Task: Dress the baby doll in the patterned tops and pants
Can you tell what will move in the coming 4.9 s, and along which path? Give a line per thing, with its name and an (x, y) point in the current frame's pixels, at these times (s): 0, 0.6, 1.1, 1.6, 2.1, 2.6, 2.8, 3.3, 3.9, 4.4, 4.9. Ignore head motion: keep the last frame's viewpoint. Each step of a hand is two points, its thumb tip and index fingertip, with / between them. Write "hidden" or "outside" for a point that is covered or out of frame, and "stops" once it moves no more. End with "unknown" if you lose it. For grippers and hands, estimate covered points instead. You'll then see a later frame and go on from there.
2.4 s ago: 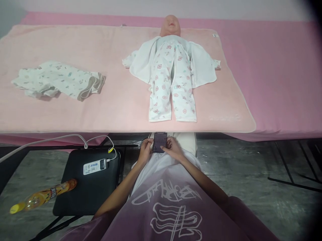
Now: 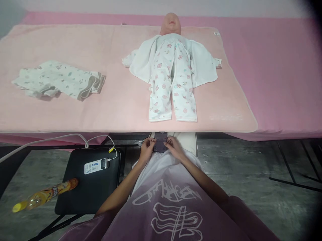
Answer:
pink-patterned baby pants: (172, 80) (172, 80) (172, 80) (172, 80) (172, 80) (172, 80) (172, 80) (172, 80) (172, 80) (172, 80) (172, 87)
left hand: (155, 140)/(155, 141) (155, 140)/(155, 141) (154, 140)/(154, 141) (154, 139)/(154, 142) (152, 141)/(152, 143) (154, 150)/(154, 141) (156, 154)/(159, 143) (145, 150)/(149, 140) (173, 60)/(165, 65) (171, 91)/(162, 80) (172, 55)/(165, 48)
right hand: (165, 142)/(167, 143) (162, 141)/(168, 143) (165, 142)/(168, 144) (166, 136)/(168, 143) (171, 142)/(171, 144) (177, 147)/(177, 150) (178, 145)/(178, 149) (187, 149)/(186, 153) (166, 73)/(173, 73) (172, 93)/(181, 84) (170, 50)/(177, 46)

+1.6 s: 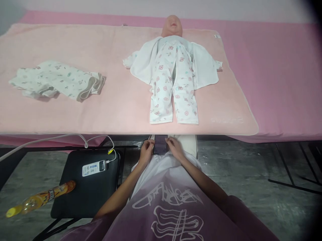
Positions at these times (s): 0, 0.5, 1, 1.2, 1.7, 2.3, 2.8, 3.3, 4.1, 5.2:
pink-patterned baby pants: (174, 82) (174, 82) (174, 82) (174, 82) (174, 82) (174, 82) (174, 82) (173, 89) (173, 100) (175, 125)
left hand: (154, 141)/(154, 144) (152, 143)/(152, 145) (154, 153)/(155, 143) (156, 156)/(160, 145) (146, 153)/(150, 143) (174, 62)/(167, 67) (172, 93)/(164, 82) (173, 57)/(166, 50) (171, 95)/(160, 84) (168, 130)/(160, 124)
right hand: (166, 138)/(169, 145) (172, 144)/(171, 146) (178, 150)/(178, 152) (179, 148)/(179, 151) (189, 152)/(187, 156) (167, 75)/(175, 75) (174, 95)/(183, 86) (172, 52)/(179, 48) (179, 96)/(186, 82) (184, 128)/(189, 126)

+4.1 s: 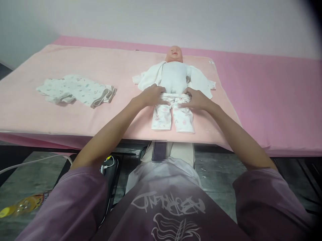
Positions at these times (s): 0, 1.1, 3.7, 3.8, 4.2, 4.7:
pink-patterned baby pants: (173, 111) (173, 132) (109, 71) (86, 80) (41, 119) (56, 119)
left hand: (171, 106)/(162, 97) (167, 136)/(160, 131) unknown
right hand: (178, 108)/(184, 97) (181, 136)/(185, 134) (146, 107)/(145, 101) (128, 112)/(130, 107) (99, 119)/(106, 113) (160, 156)/(157, 156)

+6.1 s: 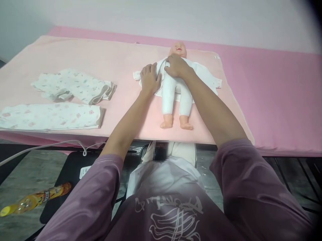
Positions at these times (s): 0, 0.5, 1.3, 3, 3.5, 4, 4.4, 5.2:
baby doll: (177, 78) (174, 77) (189, 75) (176, 77) (175, 77) (177, 76) (217, 72) (283, 87)
pink-patterned baby top: (160, 77) (159, 78) (171, 81) (193, 88) (181, 82) stops
left hand: (163, 72)/(157, 64) (162, 69)/(157, 70) (156, 66)/(153, 69) (197, 69)/(195, 57) (188, 64)/(187, 57) (164, 70)/(151, 71) (194, 65)/(183, 60) (235, 83)/(237, 78)
right hand: (164, 68)/(165, 63) (162, 76)/(161, 68) (186, 58)/(188, 48) (204, 79)/(205, 74) (200, 77)/(205, 70) (204, 66)/(207, 73) (246, 63)/(250, 68) unknown

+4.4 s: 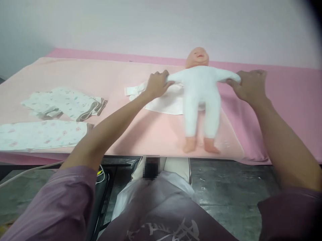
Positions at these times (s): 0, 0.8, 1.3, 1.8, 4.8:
baby doll: (201, 88) (262, 102) (261, 108) stops
left hand: (179, 82)/(170, 77) (221, 96)/(223, 91) (141, 96)/(127, 95) (151, 89)/(151, 88) unknown

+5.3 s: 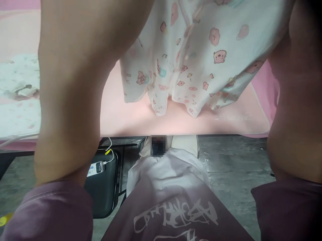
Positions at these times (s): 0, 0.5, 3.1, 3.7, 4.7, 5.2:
pink-patterned baby top: hidden (190, 47) hidden (12, 94) (16, 123) (16, 123)

